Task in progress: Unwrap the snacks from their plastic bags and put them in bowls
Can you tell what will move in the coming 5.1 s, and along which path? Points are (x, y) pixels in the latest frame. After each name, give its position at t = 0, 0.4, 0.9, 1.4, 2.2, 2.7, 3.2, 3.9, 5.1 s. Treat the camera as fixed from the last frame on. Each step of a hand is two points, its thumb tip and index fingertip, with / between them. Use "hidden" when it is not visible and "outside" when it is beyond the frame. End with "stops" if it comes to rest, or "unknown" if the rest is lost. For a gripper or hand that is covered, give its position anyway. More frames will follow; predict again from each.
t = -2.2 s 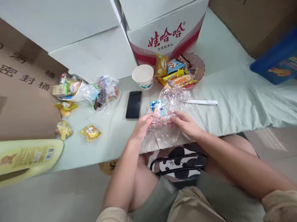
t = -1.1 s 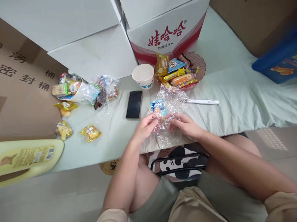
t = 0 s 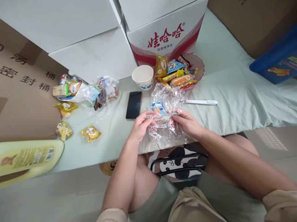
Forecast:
clear plastic wrap: (166, 117) (162, 132) (162, 129) (164, 126) (165, 129) (165, 131) (163, 132) (165, 129) (165, 133)
left hand: (155, 118)/(155, 115) (148, 115)/(150, 122) (153, 118)/(145, 107) (155, 121)/(152, 116) (157, 120)/(157, 119) (159, 122)/(160, 120) (158, 124)/(161, 118) (158, 119)/(156, 118) (159, 125)/(154, 115)
right hand: (170, 116)/(167, 115) (179, 111)/(169, 125) (169, 122)/(167, 106) (169, 119)/(170, 116) (167, 121)/(168, 123) (165, 125)/(166, 126) (164, 127)/(164, 129) (167, 118)/(169, 121) (165, 130)/(165, 128)

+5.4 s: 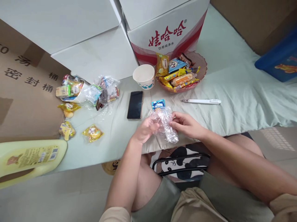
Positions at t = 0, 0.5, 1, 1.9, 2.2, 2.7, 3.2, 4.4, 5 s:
clear plastic wrap: (164, 123) (164, 123) (166, 128) (164, 128) (163, 127) (162, 123) (146, 116) hidden hidden
left hand: (161, 123)/(163, 117) (158, 118)/(156, 116) (159, 123)/(160, 119) (160, 122)/(161, 122) (164, 126)/(163, 125) (157, 120)/(159, 118) (147, 112)/(144, 111) unknown
right hand: (167, 125)/(170, 125) (171, 117)/(169, 115) (171, 117)/(173, 122) (168, 123)/(169, 124) (167, 129)/(166, 129) (167, 125)/(166, 116) (164, 126)/(159, 117) (161, 127)/(159, 128) (167, 122)/(163, 115)

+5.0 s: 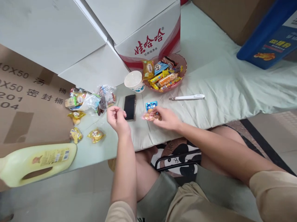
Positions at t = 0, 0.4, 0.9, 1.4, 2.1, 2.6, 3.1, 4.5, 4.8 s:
pink wafer packet: (151, 116) (151, 110) (140, 108) (136, 105) (151, 69) stops
white utility knife: (188, 97) (188, 97) (179, 101) (167, 100) (166, 102) (159, 105) (159, 105) (158, 104) (156, 99)
clear plastic wrap: (90, 102) (90, 102) (90, 102) (90, 102) (90, 102) (90, 102) hidden (151, 115) (153, 114)
left hand: (122, 108)/(120, 110) (150, 108)/(151, 106) (139, 109)/(138, 105) (134, 107)/(135, 105) (105, 86)/(100, 84) (107, 103)/(104, 95) unknown
right hand: (153, 120)/(152, 115) (154, 107)/(152, 112) (184, 102)/(180, 99) (172, 103)/(170, 101) (170, 104)/(168, 104) (164, 107)/(162, 107) (165, 108)/(162, 108) (158, 113)/(155, 104) (157, 109)/(156, 100)

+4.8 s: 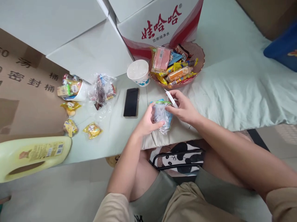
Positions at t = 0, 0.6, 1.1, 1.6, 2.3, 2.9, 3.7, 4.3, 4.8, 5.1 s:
blue snack sachet: (159, 109) (159, 109) (159, 109) (159, 109) (159, 109) (159, 109) (159, 109) (159, 109) (161, 111) (155, 99)
white utility knife: (171, 99) (147, 111) (176, 91) stops
clear plastic wrap: (161, 115) (140, 104) (145, 111) (147, 110) (144, 114) (155, 120) (130, 142) (132, 137) stops
green and yellow cracker packet: (162, 104) (140, 96) (144, 102) (144, 109) (146, 107) (164, 104) (175, 104) (151, 102) (141, 90) (141, 90)
blue snack sachet: (164, 117) (148, 103) (150, 111) (152, 109) (155, 111) hidden hidden (137, 97) stops
left hand: (167, 122)/(160, 103) (150, 108)/(130, 96) (140, 105)/(140, 107) (141, 110)/(134, 101) (139, 111)/(131, 101) (148, 120)/(146, 100) (128, 117)/(125, 114) (135, 123)/(132, 116) stops
right hand: (166, 109)/(165, 98) (159, 113)/(160, 112) (163, 121)/(159, 111) (175, 104)/(168, 101) (161, 131)/(158, 132) (161, 115)/(159, 104) (169, 105)/(170, 101) (161, 106)/(163, 100) (163, 116)/(168, 120) (161, 119)/(155, 107)

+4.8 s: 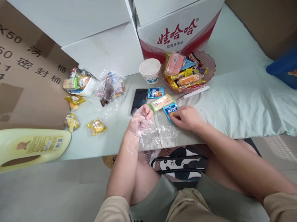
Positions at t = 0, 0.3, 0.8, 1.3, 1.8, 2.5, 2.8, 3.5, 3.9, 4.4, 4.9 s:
blue snack sachet: (171, 112) (166, 99) (169, 96) stops
clear plastic wrap: (151, 132) (150, 132) (155, 125) (167, 124) (165, 123) (164, 123) (165, 124) (167, 126) (175, 141) (172, 132) (172, 125)
left hand: (150, 120)/(145, 114) (149, 119)/(145, 114) (147, 106)/(144, 106) (143, 104)/(141, 106) (141, 105)/(131, 96) (143, 109)/(140, 110) (138, 109)/(137, 112) (137, 103)/(134, 109) (159, 111)/(153, 116) (146, 103)/(150, 104) (145, 105)/(148, 102)
right hand: (172, 117)/(175, 121) (169, 120)/(163, 108) (168, 133)/(161, 114) (185, 98)/(188, 108) (188, 97)/(190, 92) (188, 104)/(186, 104) (188, 104)/(190, 105) (192, 103)/(179, 105) (170, 130)/(163, 127) (168, 124)/(172, 125) (174, 113)/(176, 117)

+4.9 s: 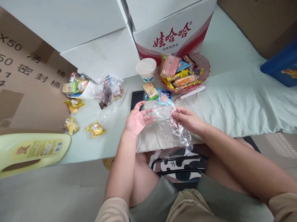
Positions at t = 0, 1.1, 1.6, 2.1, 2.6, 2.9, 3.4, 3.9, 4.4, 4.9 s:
clear plastic wrap: (168, 126) (167, 132) (168, 144) (168, 140) (166, 132) (163, 132) (165, 126) (162, 122) (163, 122) (164, 125)
left hand: (141, 107)/(145, 104) (152, 112)/(148, 107) (159, 116)/(157, 113) (156, 115)/(154, 112) (153, 114)/(150, 111) (150, 114)/(146, 112) (138, 112)/(143, 118) (152, 115)/(145, 110) (147, 114)/(143, 107) (153, 116)/(150, 113)
right hand: (170, 115)/(173, 118) (165, 120)/(169, 123) (165, 126)/(168, 129) (166, 121)/(169, 124) (171, 111)/(168, 109) (173, 110)/(168, 102) (178, 108)/(179, 119) (171, 113)/(173, 115) (176, 116)/(172, 108) (173, 116)/(171, 108)

